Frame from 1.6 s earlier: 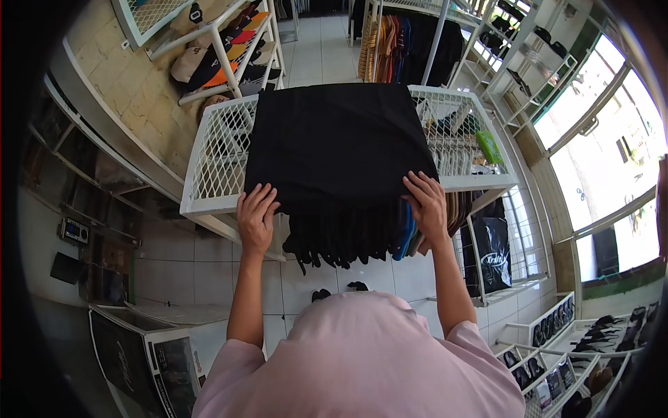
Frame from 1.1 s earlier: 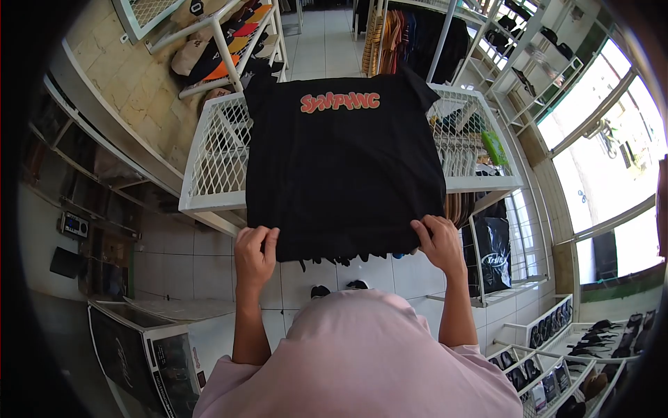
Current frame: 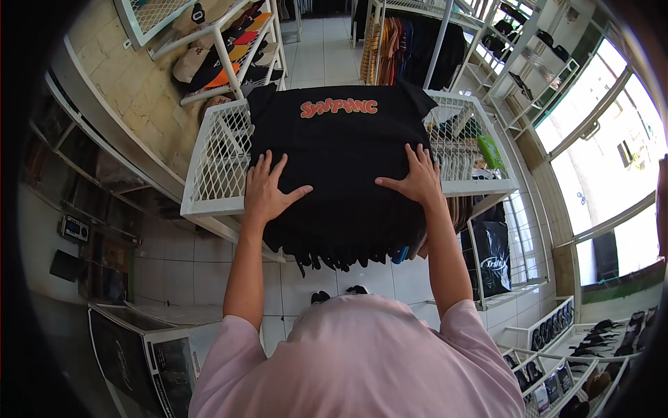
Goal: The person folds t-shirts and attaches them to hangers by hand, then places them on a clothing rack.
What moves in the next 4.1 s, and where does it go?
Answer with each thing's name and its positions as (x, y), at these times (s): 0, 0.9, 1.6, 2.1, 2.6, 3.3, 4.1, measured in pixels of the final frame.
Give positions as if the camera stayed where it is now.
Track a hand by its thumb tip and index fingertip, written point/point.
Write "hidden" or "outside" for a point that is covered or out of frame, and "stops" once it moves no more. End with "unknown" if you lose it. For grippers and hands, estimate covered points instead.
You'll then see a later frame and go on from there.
black t-shirt with red lettering: (340, 157) (341, 155) (345, 169) (339, 161) (334, 160) (326, 149) (300, 252)
white hanger with red logo: hidden hidden (341, 88) (335, 86) (337, 87) (328, 47) (200, 170)
left hand: (306, 189)/(283, 158) (277, 207)/(274, 203) (304, 191)/(289, 177) (305, 186)/(285, 169) (292, 170)/(279, 167) (293, 170)/(281, 167) (198, 211)/(175, 204)
right hand: (381, 177)/(409, 148) (407, 196)/(409, 194) (381, 176)/(391, 168) (374, 169)/(395, 150) (354, 101)/(355, 99) (332, 4)/(335, 5) (222, 124)/(226, 116)

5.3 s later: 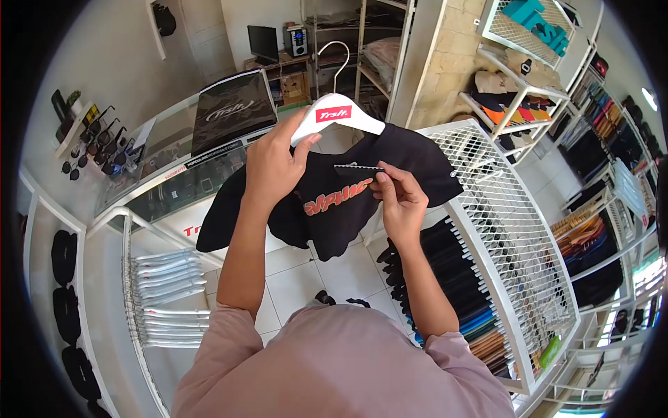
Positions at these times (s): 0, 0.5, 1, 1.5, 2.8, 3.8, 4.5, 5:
black t-shirt with red lettering: (336, 196) (351, 212) (391, 228) (489, 303) (371, 217) (352, 205) (338, 223) (337, 207)
white hanger with red logo: (334, 113) (370, 127) (422, 155) (537, 273) (335, 149) (311, 152) (317, 184) (330, 207)
green lint brush: (549, 351) (549, 351) (549, 351) (549, 351) (476, 199) (437, 178) (387, 179) (409, 175)
left hand: (318, 135)/(306, 112) (346, 145)/(342, 116) (395, 166)/(397, 139) (535, 284)/(531, 267) (354, 146)/(344, 153) (325, 148)/(318, 156) (327, 191)/(328, 180) (312, 212)/(336, 193)
right hand: (378, 175)/(380, 163) (374, 173)/(369, 159) (457, 213)/(481, 194) (537, 318)/(542, 313) (458, 198)/(498, 196) (422, 178)/(457, 168) (375, 194)/(392, 165) (402, 186)/(417, 163)

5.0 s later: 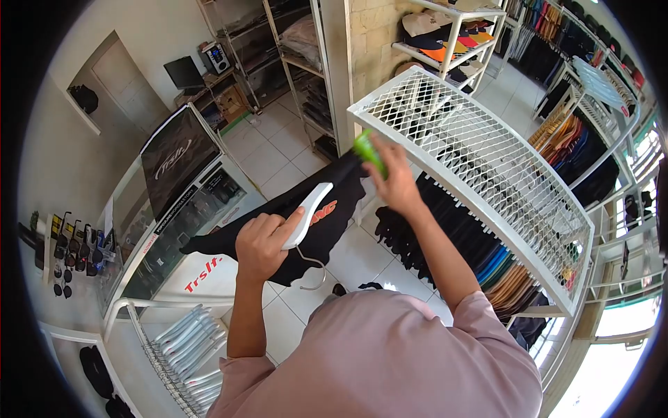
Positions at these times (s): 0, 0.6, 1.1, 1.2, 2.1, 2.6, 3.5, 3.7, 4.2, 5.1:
black t-shirt with red lettering: (308, 219) (310, 208) (310, 218) (317, 217) (319, 242) (305, 210) (308, 243) (318, 228) (318, 221) (312, 218)
white hanger with red logo: (300, 225) (305, 222) (311, 222) (312, 224) (281, 182) (244, 201) (261, 211) (258, 212) (264, 221) (300, 224)
green lint brush: (369, 153) (383, 143) (363, 162) (383, 153) (326, 227) (343, 141) (333, 185) (393, 150) (373, 161) (338, 164)
left hand: (286, 234)/(300, 207) (293, 233)/(307, 211) (300, 234)/(314, 211) (300, 235)/(315, 212) (301, 178)/(280, 169) (234, 188)/(255, 196) (257, 203)/(270, 210) (256, 207)/(269, 215) (279, 221)/(276, 212) (286, 234)/(299, 208)
right hand: (366, 167)/(373, 138) (378, 158)/(382, 127) (365, 178)/(365, 145) (383, 169)/(386, 138) (316, 255)/(320, 218) (335, 154)/(355, 128) (329, 200)/(345, 156) (379, 156)/(404, 133) (359, 173)/(387, 139) (337, 184)/(337, 145)

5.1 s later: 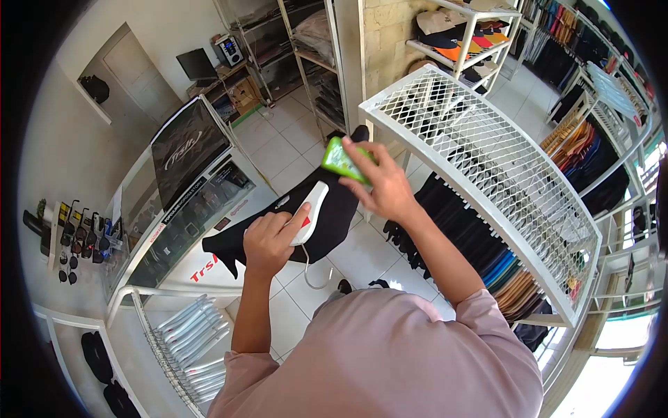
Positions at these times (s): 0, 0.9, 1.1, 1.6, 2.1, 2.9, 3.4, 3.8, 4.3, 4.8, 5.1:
black t-shirt with red lettering: (318, 214) (326, 213) (353, 223) (366, 233) (363, 220) (395, 180) (396, 191) (416, 209) (426, 207) stops
white hanger with red logo: (306, 219) (323, 228) (325, 226) (352, 198) (387, 176) hidden hidden hidden hidden hidden hidden
green lint brush: (347, 161) (402, 146) (457, 134) (464, 140) (464, 140) (464, 140) (464, 140) (464, 140) (464, 140) (499, 166) (569, 268)
left hand: (292, 229)/(306, 204) (308, 236)/(325, 215) (320, 233)/(331, 213) (358, 206)/(352, 190) (387, 189)/(391, 173) (385, 179)/(388, 176) (402, 185)/(406, 167) (421, 206)/(430, 185) (410, 194)/(413, 184) (440, 181)/(443, 173) (500, 236)/(505, 226)
right hand: (345, 182)/(346, 142) (400, 161)/(405, 132) (451, 141)/(463, 123) (413, 213)/(417, 203) (348, 237)/(358, 232) (388, 182)/(394, 178) (397, 195)/(406, 189) (418, 215)/(432, 206) (445, 178)/(451, 162) (493, 179)/(507, 170) (561, 274)/(572, 274)

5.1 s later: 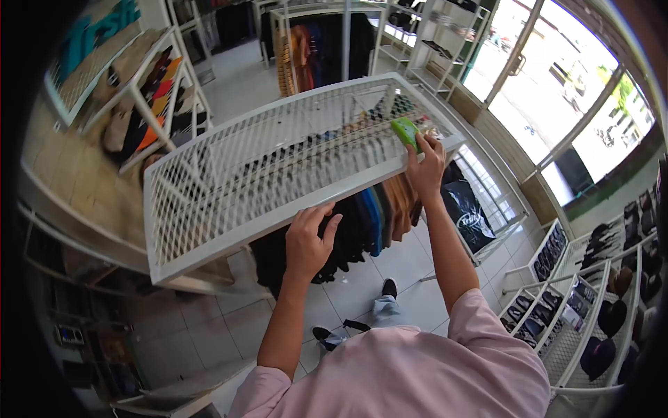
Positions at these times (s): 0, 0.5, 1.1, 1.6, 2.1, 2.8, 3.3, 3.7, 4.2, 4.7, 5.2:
green lint brush: (408, 134) (428, 120) stops
black Trslt plastic bag: (467, 216) (467, 216) (463, 217) (471, 209) (500, 189) (393, 185) (288, 161) (266, 183) (256, 177) stops
left hand: (338, 216)/(331, 204) (459, 178)/(454, 170) (472, 225)/(468, 223) (468, 226)/(463, 226) (482, 183)/(485, 191) (367, 172)/(342, 147) (252, 168)/(234, 159) (260, 255)/(272, 258) (203, 238)/(190, 243) (181, 224)/(183, 228) (181, 228)/(180, 230)
right hand: (410, 147)/(417, 134) (464, 150)/(472, 138) (478, 216)/(484, 212) (484, 204)/(486, 204) (528, 184)/(526, 175) (454, 189)/(458, 180) (342, 163)/(348, 148) (307, 263)/(291, 246) (324, 158)/(334, 151) (323, 169)/(322, 156) (316, 163)/(318, 156)

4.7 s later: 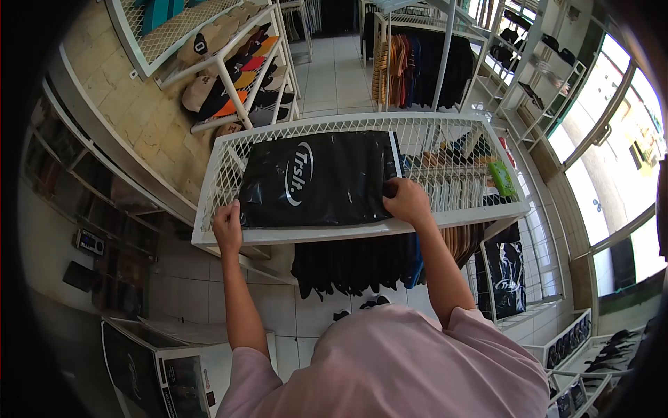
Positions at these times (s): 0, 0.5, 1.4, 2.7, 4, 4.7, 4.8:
black Trslt plastic bag: (318, 180) (314, 182) (285, 190) (262, 228) (198, 322) (103, 369) (95, 374)
folded black S&C t-shirt: (390, 188) (390, 181) (404, 170) (404, 170) (404, 170) hidden hidden
left hand: (235, 203)/(237, 206) (234, 207)/(233, 207) (202, 210)/(205, 208) (227, 295)/(235, 285) (166, 333)/(154, 318) unknown
right hand: (385, 199)/(389, 186) (380, 192)/(384, 184) (363, 221)/(376, 209) (315, 247)/(322, 217) (223, 281)/(221, 279) (70, 332)/(71, 331) (62, 335)/(62, 332)

